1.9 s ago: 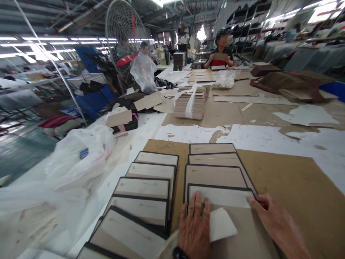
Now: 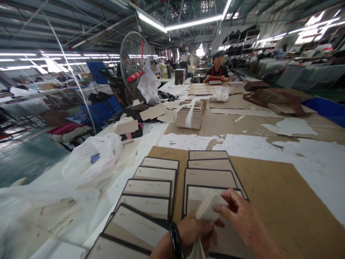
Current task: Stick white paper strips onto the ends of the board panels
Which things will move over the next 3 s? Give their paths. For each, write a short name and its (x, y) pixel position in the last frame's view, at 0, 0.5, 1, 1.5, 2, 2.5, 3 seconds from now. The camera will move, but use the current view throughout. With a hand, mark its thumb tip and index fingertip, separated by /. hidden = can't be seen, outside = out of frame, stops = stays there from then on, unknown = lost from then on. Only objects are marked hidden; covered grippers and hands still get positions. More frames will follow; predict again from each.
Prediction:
bundle of white paper strips: (204, 222) (189, 218) (197, 206) (196, 203) (194, 199) (191, 196) (195, 196)
white paper strip: hidden (212, 184) (201, 164) (199, 163) (199, 162) (201, 161) (203, 162)
left hand: (215, 223)/(221, 225) (195, 236)/(201, 235) (203, 197)/(205, 187) (201, 192)/(202, 183) (199, 188)/(201, 179) (195, 191)/(199, 179) (196, 193)/(199, 178)
right hand: (217, 205)/(220, 205) (228, 181)/(225, 186) (228, 173)/(226, 177) (228, 172)/(227, 177) (227, 175)/(229, 177) (228, 175)/(228, 173) (229, 174)/(231, 172)

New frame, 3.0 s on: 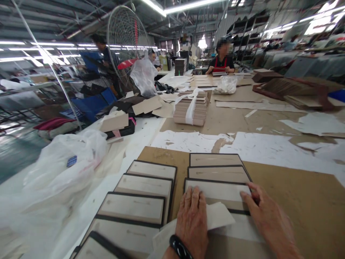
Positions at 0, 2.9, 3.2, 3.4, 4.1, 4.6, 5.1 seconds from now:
bundle of white paper strips: (197, 223) hidden hidden hidden (188, 229) (195, 209) (197, 206)
white paper strip: hidden hidden hidden hidden (218, 181) (218, 173) (215, 173)

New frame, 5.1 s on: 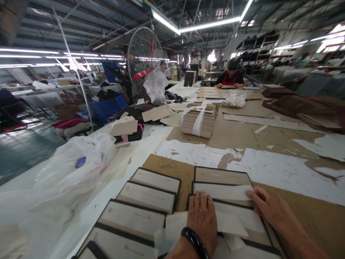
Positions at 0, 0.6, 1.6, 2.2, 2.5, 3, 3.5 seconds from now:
bundle of white paper strips: (202, 227) (202, 223) (201, 220) (199, 220) (200, 221) (202, 223) (193, 221)
left hand: (214, 222)/(209, 197) (206, 220)/(209, 195) (211, 217)/(209, 195) (210, 216)/(209, 194) (211, 219)/(208, 194) stops
right hand: (248, 190)/(250, 200) (248, 194)/(252, 202) (248, 192)/(253, 195) (249, 193)/(255, 195) (248, 193)/(255, 198) (247, 193)/(254, 197) (224, 204)/(219, 191)

